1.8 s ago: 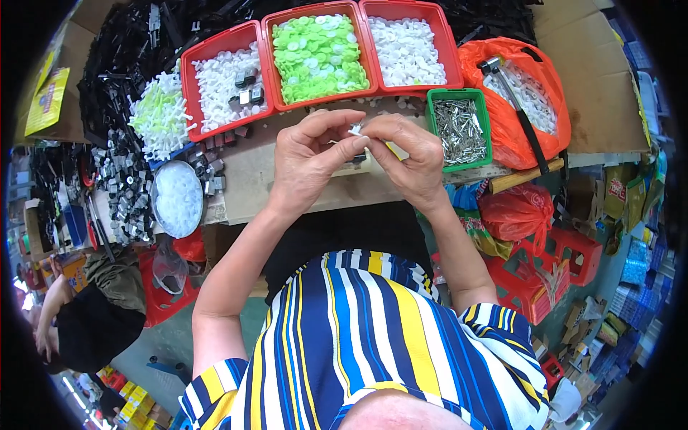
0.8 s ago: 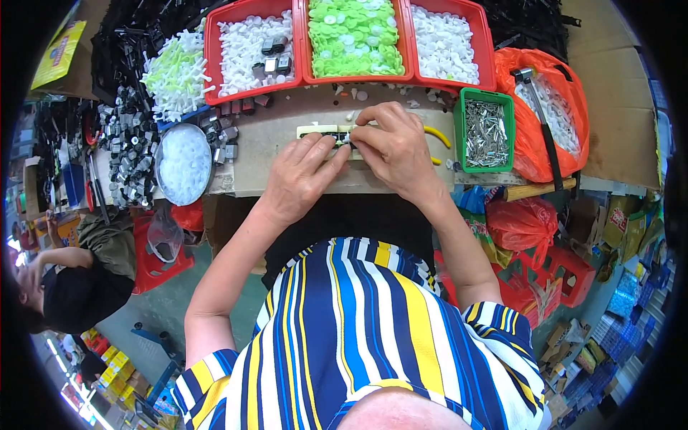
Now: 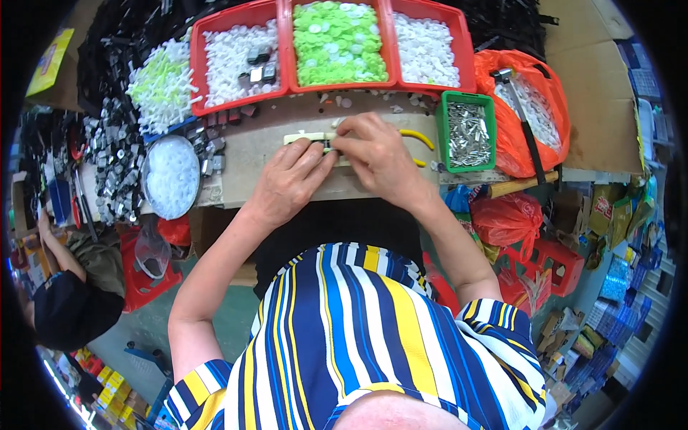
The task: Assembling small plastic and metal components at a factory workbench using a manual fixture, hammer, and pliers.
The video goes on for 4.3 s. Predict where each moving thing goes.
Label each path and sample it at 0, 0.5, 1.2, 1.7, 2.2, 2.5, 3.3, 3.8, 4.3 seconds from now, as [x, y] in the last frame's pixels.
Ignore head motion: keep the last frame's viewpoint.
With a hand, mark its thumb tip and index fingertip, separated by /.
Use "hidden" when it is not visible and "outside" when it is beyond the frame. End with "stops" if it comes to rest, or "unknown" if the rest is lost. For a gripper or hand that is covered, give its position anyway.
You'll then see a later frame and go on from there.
small white plastic shaft piece: hidden hidden hidden hidden hidden [169, 142] [175, 170] [213, 167] [305, 154]
white plastic nozzle piece: hidden hidden hidden hidden hidden hidden [478, 79] [374, 121] [347, 147]
left hand: [320, 174]/[329, 154] [316, 171]/[325, 152] [247, 100]/[247, 86] [237, 56]/[235, 50] [195, 61]/[196, 53] [167, 146]/[168, 133] [170, 173]/[171, 169] [202, 172]/[199, 163] [290, 156]/[287, 143]
right hand: [347, 155]/[338, 145] [492, 95]/[489, 83] [523, 89]/[526, 83] [526, 92]/[530, 91] [525, 89]/[529, 84] [507, 83]/[510, 75] [479, 84]/[481, 66] [368, 129]/[376, 108] [344, 156]/[353, 137]

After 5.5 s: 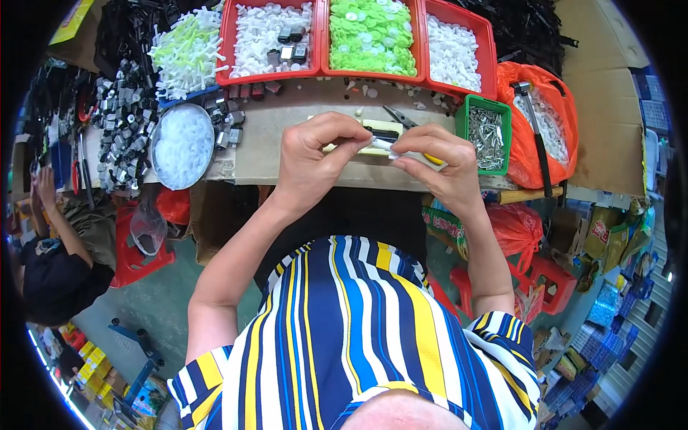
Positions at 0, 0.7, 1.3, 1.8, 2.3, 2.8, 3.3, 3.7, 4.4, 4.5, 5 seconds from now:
black plastic housing cover: hidden hidden hidden hidden hidden hidden [354, 105] [358, 121] [356, 134] [359, 133] [365, 133]
white plastic nozzle piece: [387, 146] [382, 133] [382, 134] [380, 137] [387, 138] [387, 138] [387, 138] hidden hidden hidden hidden
left hand: [360, 143]/[366, 135] [350, 139]/[354, 119] [358, 138]/[361, 127] unknown
right hand: [395, 166]/[399, 148] [396, 149]/[398, 135] [386, 152]/[388, 135] [386, 149]/[390, 136] [401, 123]/[405, 109] outside [387, 112]/[375, 105] [372, 139]/[377, 112] [362, 147]/[364, 123] stops

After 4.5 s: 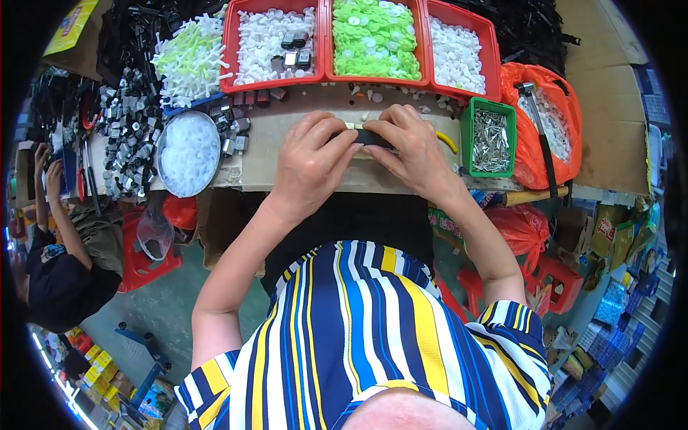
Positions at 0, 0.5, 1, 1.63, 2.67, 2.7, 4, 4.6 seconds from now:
small hammer with black grip: [544, 135] [544, 135] [544, 133] [454, 172] [425, 155] [419, 157] [475, 179] [542, 132]
left hand: [352, 148]/[351, 134] [357, 156]/[363, 138] [348, 159]/[363, 136] [353, 156]/[363, 135] [360, 176]/[375, 151] [360, 177]/[374, 152] [358, 156]/[367, 141] [373, 145]/[378, 128]
right hand: [368, 151]/[370, 127] [372, 151]/[373, 129] [535, 115]/[541, 116] [433, 162]/[437, 147] [388, 147]/[387, 124] [388, 148]/[384, 125] [447, 164]/[453, 145] [530, 109]/[535, 104]

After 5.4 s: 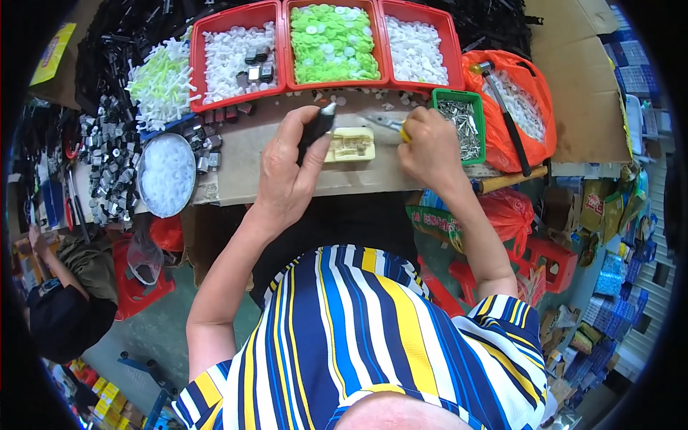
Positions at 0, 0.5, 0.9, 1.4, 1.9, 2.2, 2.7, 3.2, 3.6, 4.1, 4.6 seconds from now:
yellow-handled pliers: [401, 129] [406, 149] [396, 170] [379, 208] [407, 177] [394, 168] [386, 125] stops
black plastic housing base: [315, 130] [343, 144] [339, 157] [312, 227] [216, 236] [208, 244] hidden hidden hidden hidden hidden
black plastic housing cover: [314, 128] [343, 142] [338, 156] [310, 227] [216, 236] [208, 244] hidden hidden hidden hidden hidden
white plastic nozzle piece: [329, 109] [368, 134] [357, 149] [337, 228] [226, 231] hidden hidden hidden hidden hidden hidden
left hand: [327, 138]/[319, 117] [365, 149]/[360, 138] [358, 164]/[355, 169] [329, 212]/[344, 239] [228, 234]/[226, 246] [217, 242]/[216, 250] [211, 251]/[205, 243] [207, 236]/[207, 234] [201, 225]/[201, 222] [209, 238]/[209, 237] [224, 236]/[224, 237]
right hand: [411, 140]/[411, 134] [422, 166]/[404, 152] [400, 181]/[401, 179] [387, 216]/[387, 210] [413, 188]/[413, 185] [394, 178]/[396, 172] [434, 174]/[437, 170] [445, 189]/[453, 186] [562, 180]/[562, 175] [564, 176]/[563, 173] [549, 164]/[546, 161]

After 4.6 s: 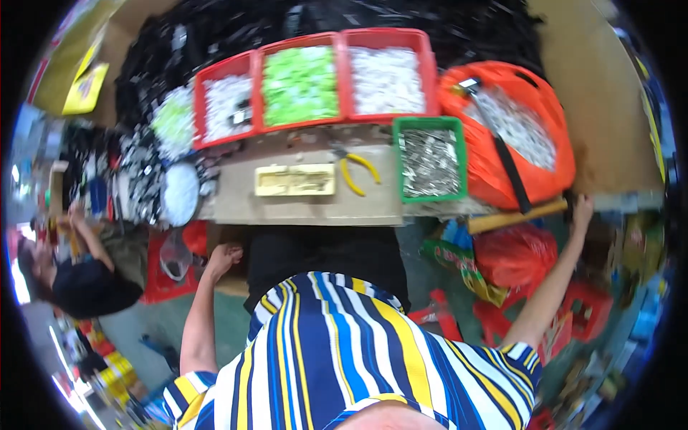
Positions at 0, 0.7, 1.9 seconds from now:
left hand: [239, 253]/[239, 254] [197, 75]/[199, 68] [252, 159]/[251, 133]
right hand: [575, 186]/[573, 183] [593, 187]/[593, 179] [302, 162]/[289, 141]

